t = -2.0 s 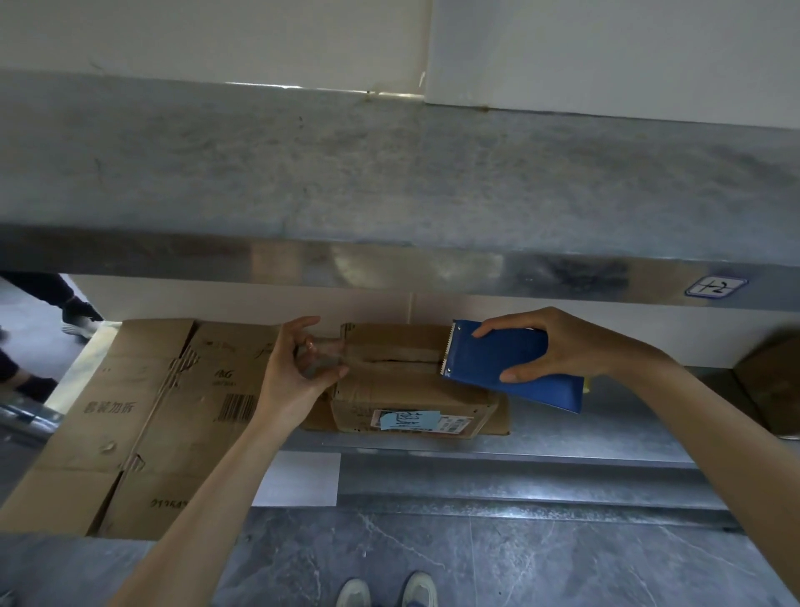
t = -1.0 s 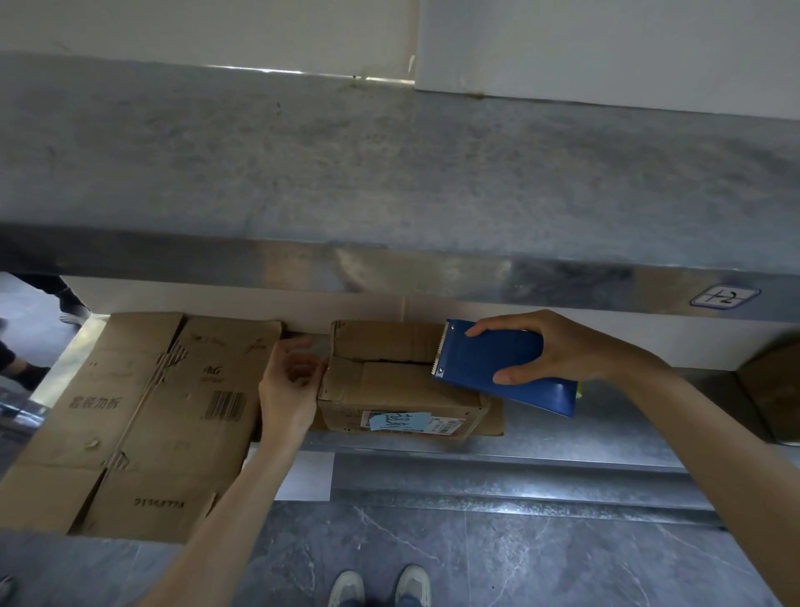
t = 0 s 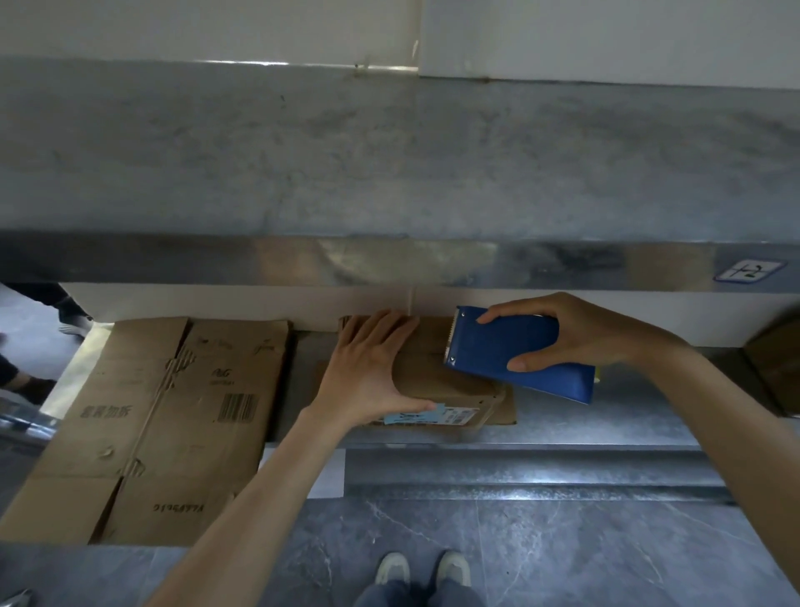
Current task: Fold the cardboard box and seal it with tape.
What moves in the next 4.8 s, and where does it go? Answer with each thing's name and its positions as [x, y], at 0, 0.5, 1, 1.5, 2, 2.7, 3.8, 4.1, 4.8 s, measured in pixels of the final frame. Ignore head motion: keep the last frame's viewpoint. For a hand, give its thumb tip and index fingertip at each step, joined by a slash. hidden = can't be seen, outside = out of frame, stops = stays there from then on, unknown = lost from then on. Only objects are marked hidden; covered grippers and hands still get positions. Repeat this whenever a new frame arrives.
blue tape dispenser: [519, 352] [522, 351] [554, 352] [592, 353] [564, 355] [542, 378] [546, 366] [550, 367] [567, 368]
right hand: [510, 364]/[479, 319] [521, 364]/[490, 320] [565, 366]/[529, 325] [604, 365]/[568, 323] [557, 364]/[530, 334] [531, 391]/[519, 345] [538, 383]/[560, 326] [537, 345]/[551, 306] [497, 340]/[494, 312]

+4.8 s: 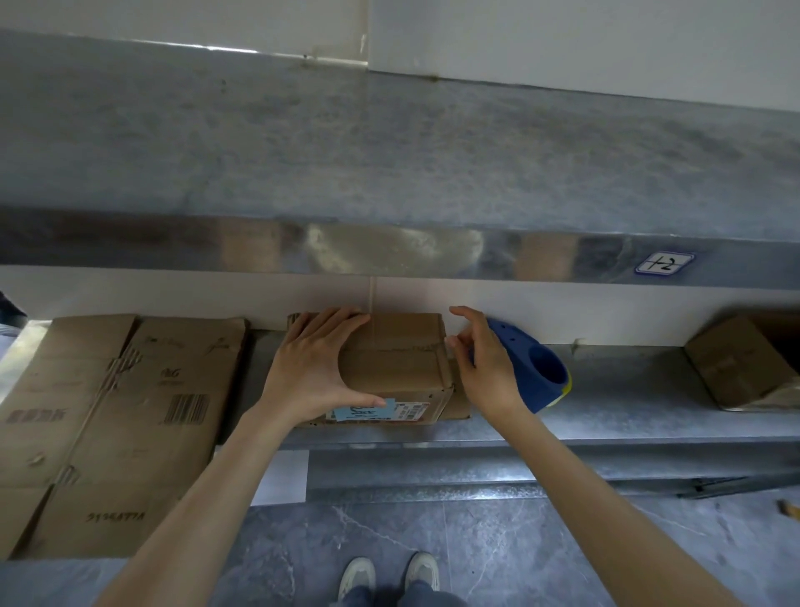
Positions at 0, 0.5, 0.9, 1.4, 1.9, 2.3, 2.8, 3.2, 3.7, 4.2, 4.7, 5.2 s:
small cardboard box with blue label: [378, 368] [377, 366] [375, 368] [365, 365] [361, 364] [365, 365] [363, 369] [359, 368] [358, 370] [367, 371] [387, 400] [406, 398]
left hand: [388, 401]/[368, 312] [389, 397]/[368, 310] [387, 405]/[368, 307] [373, 401]/[354, 314] [370, 398]/[342, 311] [367, 399]/[334, 312] [365, 397]/[340, 316] [363, 393]/[346, 317] [359, 401]/[356, 322] [350, 399]/[334, 333] [338, 400]/[307, 371] [397, 403]/[357, 375]
right hand: [455, 339]/[452, 311] [452, 342]/[453, 313] [451, 319]/[447, 300] [384, 368]/[362, 334] [384, 356]/[377, 312] [401, 340]/[396, 312] [402, 335]/[401, 311] [397, 338]/[391, 309] [381, 369]/[370, 325] [401, 347]/[392, 317] [426, 373]/[406, 344] [501, 361]/[491, 347]

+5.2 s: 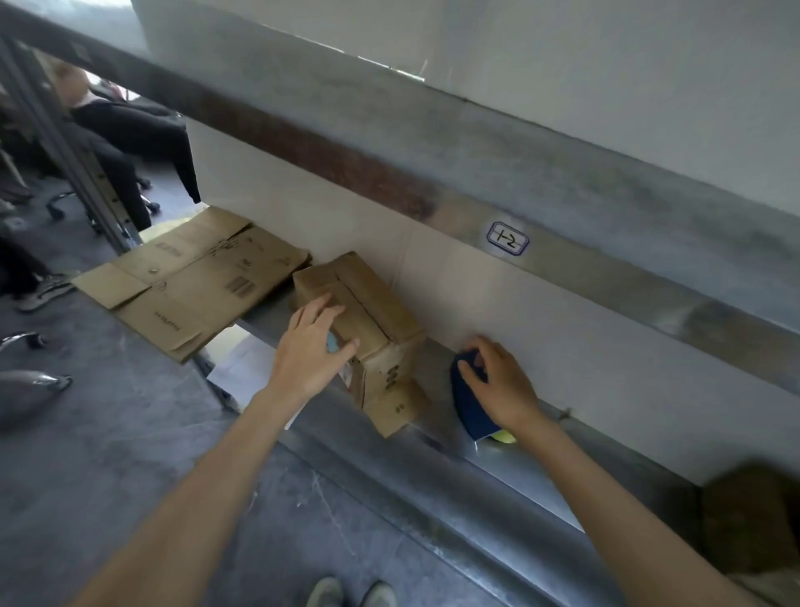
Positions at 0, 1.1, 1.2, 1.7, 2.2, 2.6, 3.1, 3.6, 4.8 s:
blue tape dispenser: [481, 397] [484, 384] [483, 384] [486, 349] [436, 365] [424, 374] [431, 378] [469, 402] [464, 391]
left hand: [356, 337]/[343, 306] [332, 346]/[325, 312] [331, 345]/[326, 310] [348, 335]/[349, 301] [371, 331]/[399, 312] [357, 347]/[386, 340] [357, 337]/[376, 328] [357, 373]/[361, 340] [357, 358]/[359, 340]
right hand: [462, 362]/[463, 351] [474, 398]/[480, 341] [474, 398]/[473, 343] [471, 356]/[473, 327] [433, 402]/[417, 356] [421, 408]/[403, 360] [431, 405]/[410, 359] [464, 424]/[442, 380] [457, 411]/[434, 367]

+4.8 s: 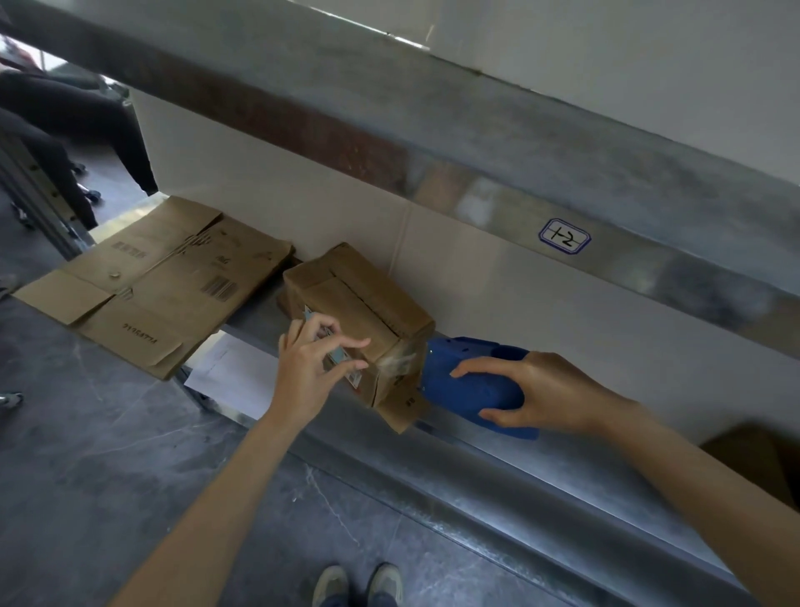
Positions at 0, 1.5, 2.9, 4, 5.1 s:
blue tape dispenser: [480, 384] [484, 371] [487, 327] [478, 357] [489, 368]
left hand: [366, 361]/[365, 340] [407, 393]/[417, 300] [361, 382]/[392, 322] [365, 381]/[394, 320] [380, 360]/[368, 320]
right hand: [481, 409]/[455, 365] [478, 402]/[453, 359] [485, 356]/[462, 317] [461, 373]/[467, 323] [393, 354]/[390, 300]

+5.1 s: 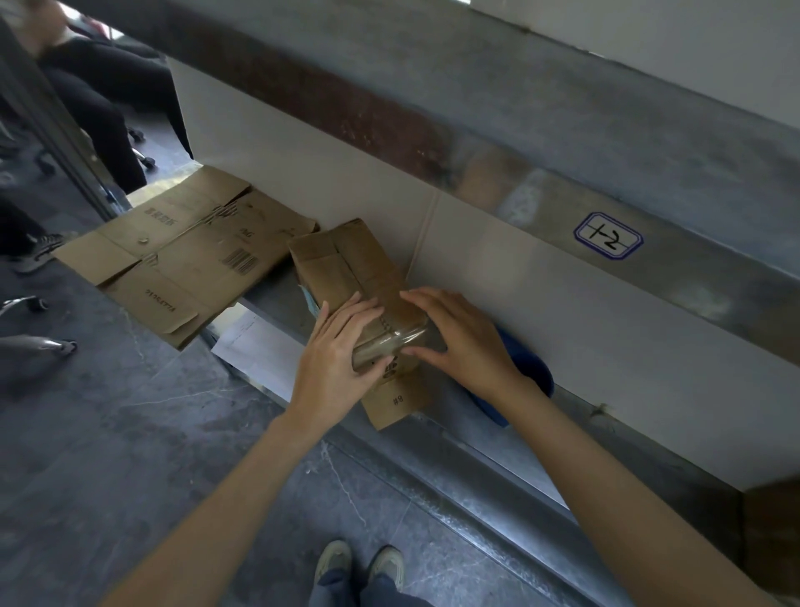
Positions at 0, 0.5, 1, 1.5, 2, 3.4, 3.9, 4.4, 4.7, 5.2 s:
left hand: [389, 354]/[380, 310] [372, 355]/[374, 314] [365, 344]/[370, 317] [363, 347]/[371, 319] [356, 347]/[373, 317] [389, 342]/[372, 307] [359, 363]/[373, 303] [361, 362]/[375, 303] [377, 351]/[372, 309] [383, 360]/[379, 307]
right hand: [404, 349]/[406, 290] [420, 336]/[408, 282] [404, 328]/[407, 285] [419, 325]/[411, 294] [428, 315]/[411, 291] [405, 337]/[407, 295] [441, 330]/[407, 295] [420, 337]/[401, 296] [398, 336]/[401, 291] [415, 323]/[410, 271]

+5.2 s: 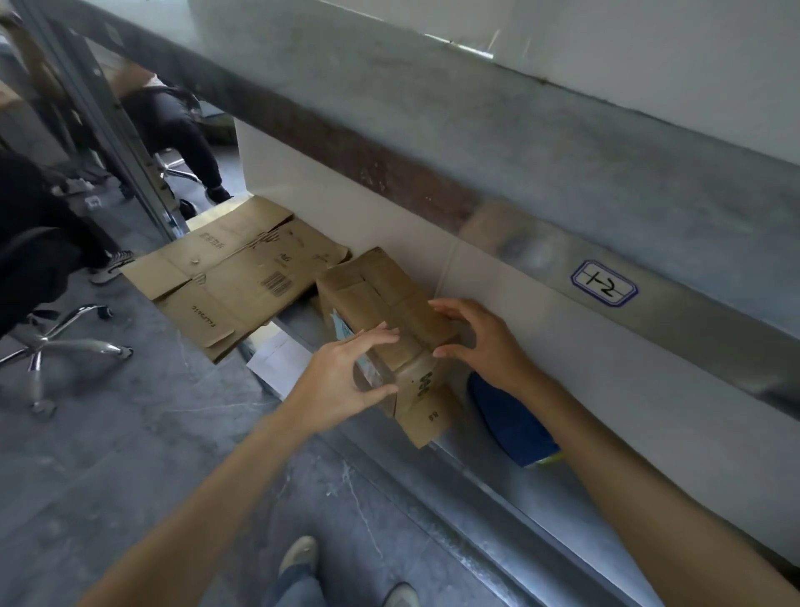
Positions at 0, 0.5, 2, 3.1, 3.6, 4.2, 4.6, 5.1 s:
small cardboard box with blue label: [388, 335] [380, 322] [378, 323] [366, 332] [343, 335] [315, 349] [351, 356] [406, 347]
left hand: [399, 387]/[398, 335] [361, 321]/[373, 273] [374, 297]/[388, 272] [352, 303]/[363, 270] [319, 319]/[328, 278] [284, 350]/[265, 319] [349, 348]/[304, 348] [416, 384]/[403, 346]
right hand: [433, 352]/[430, 301] [409, 333]/[434, 311] [412, 318]/[432, 313] [391, 374]/[429, 334] [395, 369]/[412, 316] [381, 359]/[404, 298] [377, 413]/[389, 322] [443, 368]/[439, 323]

